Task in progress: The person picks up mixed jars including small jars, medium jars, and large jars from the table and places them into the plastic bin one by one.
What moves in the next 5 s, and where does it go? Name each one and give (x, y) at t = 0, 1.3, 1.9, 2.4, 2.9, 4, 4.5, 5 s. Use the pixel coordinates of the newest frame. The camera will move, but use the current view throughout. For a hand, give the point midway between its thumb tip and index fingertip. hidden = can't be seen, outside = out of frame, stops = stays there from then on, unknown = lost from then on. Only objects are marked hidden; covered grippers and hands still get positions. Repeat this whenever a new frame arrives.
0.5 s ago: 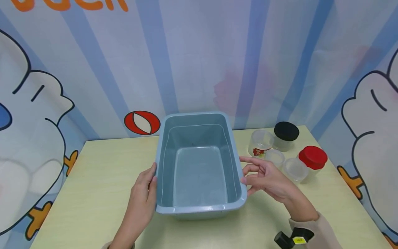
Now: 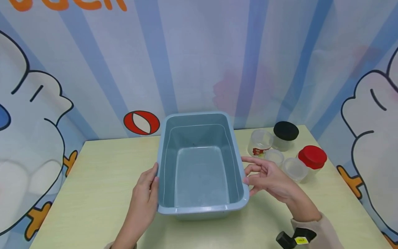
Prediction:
blue plastic bin: (200, 165) (205, 165) (207, 165) stops
left hand: (161, 165) (164, 167) (166, 167) (168, 168) (170, 168) (166, 159) (163, 144) (166, 139)
right hand: (239, 165) (242, 166) (245, 166) (247, 167) (249, 167) (249, 166) (251, 162) (258, 160)

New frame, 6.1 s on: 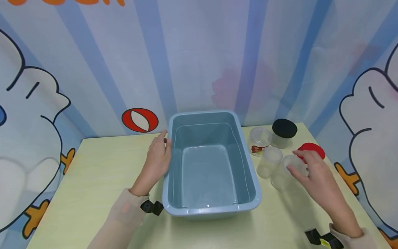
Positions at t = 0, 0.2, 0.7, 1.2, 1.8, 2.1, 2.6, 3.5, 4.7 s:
tall clear jar with translucent lid: (287, 173) (287, 173) (284, 171) (283, 171) (281, 170) (281, 171) (284, 172) (288, 171) (296, 163)
right hand: (282, 158) (282, 159) (280, 160) (278, 160) (278, 161) (279, 161) (281, 161) (285, 158) (293, 149)

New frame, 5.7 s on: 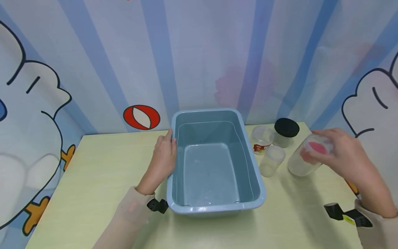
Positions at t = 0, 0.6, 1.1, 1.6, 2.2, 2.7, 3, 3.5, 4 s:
tall clear jar with translucent lid: (309, 156) (312, 151) (313, 147) (308, 144) (300, 139) (295, 135) (293, 133) (289, 127) (282, 123)
right hand: (300, 141) (303, 137) (304, 135) (298, 131) (289, 126) (286, 123) (284, 120) (280, 116) (273, 110)

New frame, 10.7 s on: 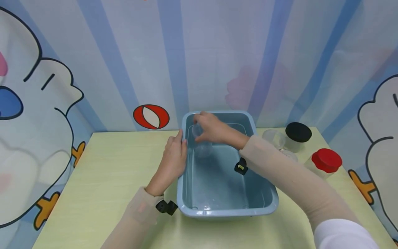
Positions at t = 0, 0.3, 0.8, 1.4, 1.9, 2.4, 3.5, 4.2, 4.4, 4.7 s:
right hand: (194, 132) (193, 133) (192, 135) (192, 135) (193, 135) (193, 134) (193, 133) (196, 126) (197, 125) (199, 123)

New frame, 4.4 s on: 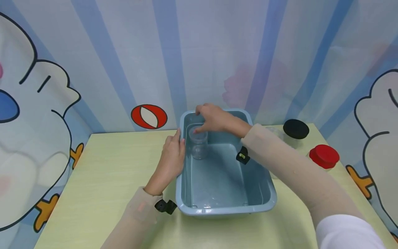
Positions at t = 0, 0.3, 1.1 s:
right hand: (194, 124) (196, 122) (210, 114)

